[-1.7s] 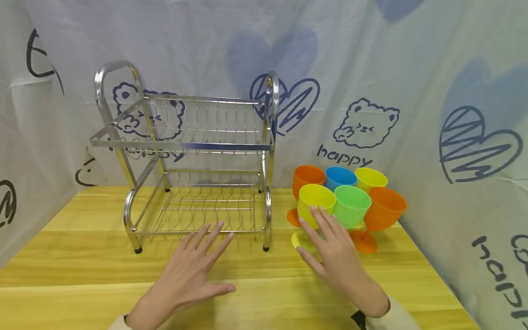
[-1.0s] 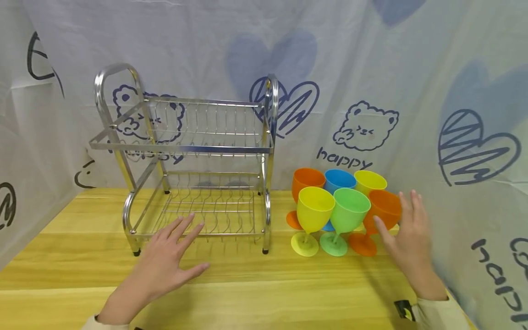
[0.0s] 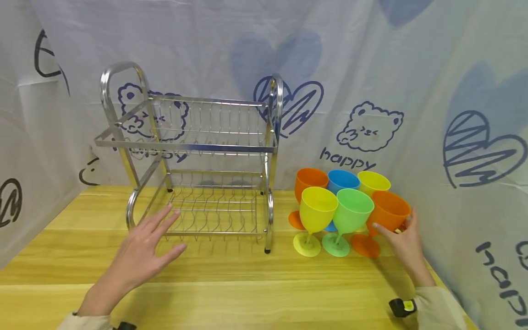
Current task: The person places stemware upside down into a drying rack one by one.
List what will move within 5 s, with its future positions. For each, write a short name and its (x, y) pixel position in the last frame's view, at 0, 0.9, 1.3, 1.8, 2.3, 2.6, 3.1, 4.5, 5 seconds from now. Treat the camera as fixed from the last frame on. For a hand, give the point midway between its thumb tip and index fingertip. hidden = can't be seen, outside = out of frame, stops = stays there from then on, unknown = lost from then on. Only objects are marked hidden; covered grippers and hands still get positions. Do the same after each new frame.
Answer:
orange plastic goblet: (385, 214) (384, 219) (367, 221) (337, 231) (311, 238) (300, 241) (288, 249) (278, 212) (277, 211)
left hand: (188, 225) (208, 228) (216, 230) (233, 230) (253, 235) (264, 236) (273, 241) (246, 213) (243, 212)
right hand: (386, 210) (379, 214) (362, 216) (331, 227) (305, 235) (294, 238) (281, 246) (295, 234) (292, 210)

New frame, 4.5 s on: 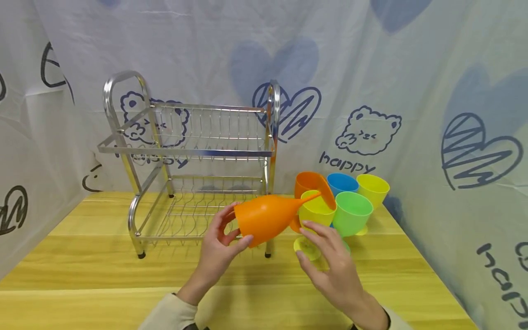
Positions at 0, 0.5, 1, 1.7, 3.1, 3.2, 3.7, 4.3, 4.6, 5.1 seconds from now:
orange plastic goblet: (276, 214) (275, 214) (276, 213) (286, 212) (267, 166) (256, 162) (214, 133) (167, 118) (144, 106) (151, 111)
left hand: (246, 217) (242, 215) (243, 214) (217, 198) (125, 134) (126, 133) (128, 135) stops
right hand: (293, 236) (291, 213) (280, 206) (287, 209) (263, 170) (253, 166) (214, 144) (170, 121) (151, 112) (155, 111)

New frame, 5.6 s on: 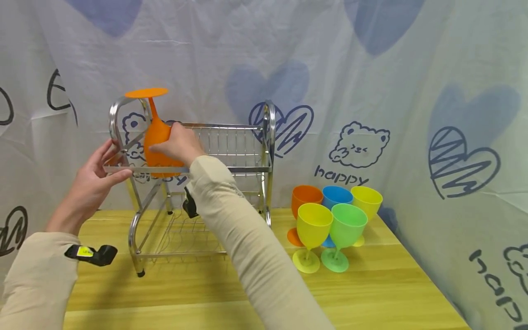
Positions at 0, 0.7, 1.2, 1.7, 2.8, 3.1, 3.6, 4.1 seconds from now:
left hand: (128, 155) (128, 154) (128, 155) (119, 160) (164, 195) (180, 205) (196, 216) (207, 224)
right hand: (164, 144) (169, 144) (172, 140) (170, 133) (321, 187) (344, 200) (354, 213) (345, 222)

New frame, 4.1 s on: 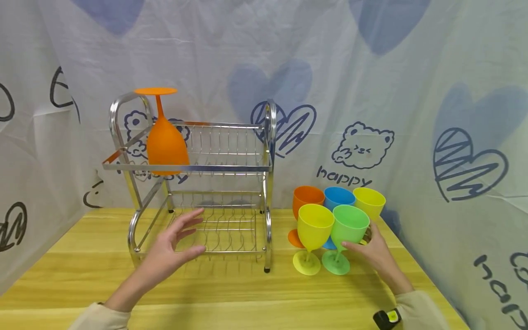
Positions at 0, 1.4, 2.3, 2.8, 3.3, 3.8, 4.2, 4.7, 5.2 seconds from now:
green plastic goblet: (347, 230) (337, 243) (302, 260) (289, 265) (290, 262) (281, 235) (273, 227) (281, 233) (283, 231)
left hand: (206, 224) (237, 238) (272, 249) (278, 256) (276, 252) (251, 227) (243, 221) (250, 224) (241, 216)
right hand: (347, 224) (333, 235) (294, 255) (280, 260) (283, 257) (295, 246) (301, 238) (288, 224) (289, 224)

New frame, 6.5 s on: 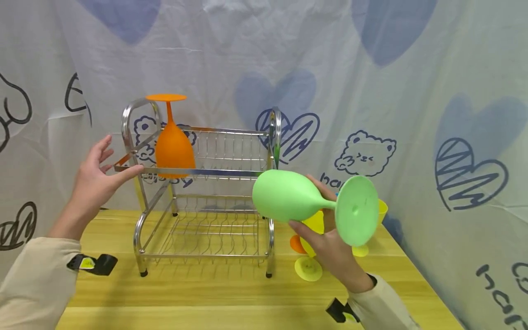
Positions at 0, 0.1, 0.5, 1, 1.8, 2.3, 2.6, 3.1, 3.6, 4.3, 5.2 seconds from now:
green plastic goblet: (299, 198) (296, 194) (277, 168) (249, 151) (217, 131) (212, 138) (213, 141) stops
left hand: (130, 151) (130, 152) (134, 156) (138, 155) (137, 156) (136, 156) (137, 156) (136, 156) (135, 157) (127, 161) (155, 196)
right hand: (296, 197) (294, 192) (277, 168) (251, 156) (218, 129) (212, 139) (211, 146) (214, 142) (210, 137) (251, 145) (319, 197)

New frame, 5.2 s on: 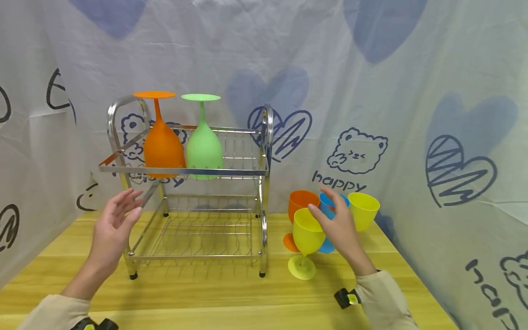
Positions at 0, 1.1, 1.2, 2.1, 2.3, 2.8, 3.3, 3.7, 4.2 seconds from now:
yellow plastic goblet: (308, 235) (309, 234) (309, 234) (299, 241) (297, 242) (293, 246) (290, 254) (292, 255) (289, 245)
left hand: (143, 197) (197, 229) (197, 230) (227, 236) (235, 236) (257, 237) (273, 242) (273, 243) (262, 234)
right hand: (311, 195) (308, 233) (307, 233) (298, 235) (296, 236) (289, 240) (285, 247) stops

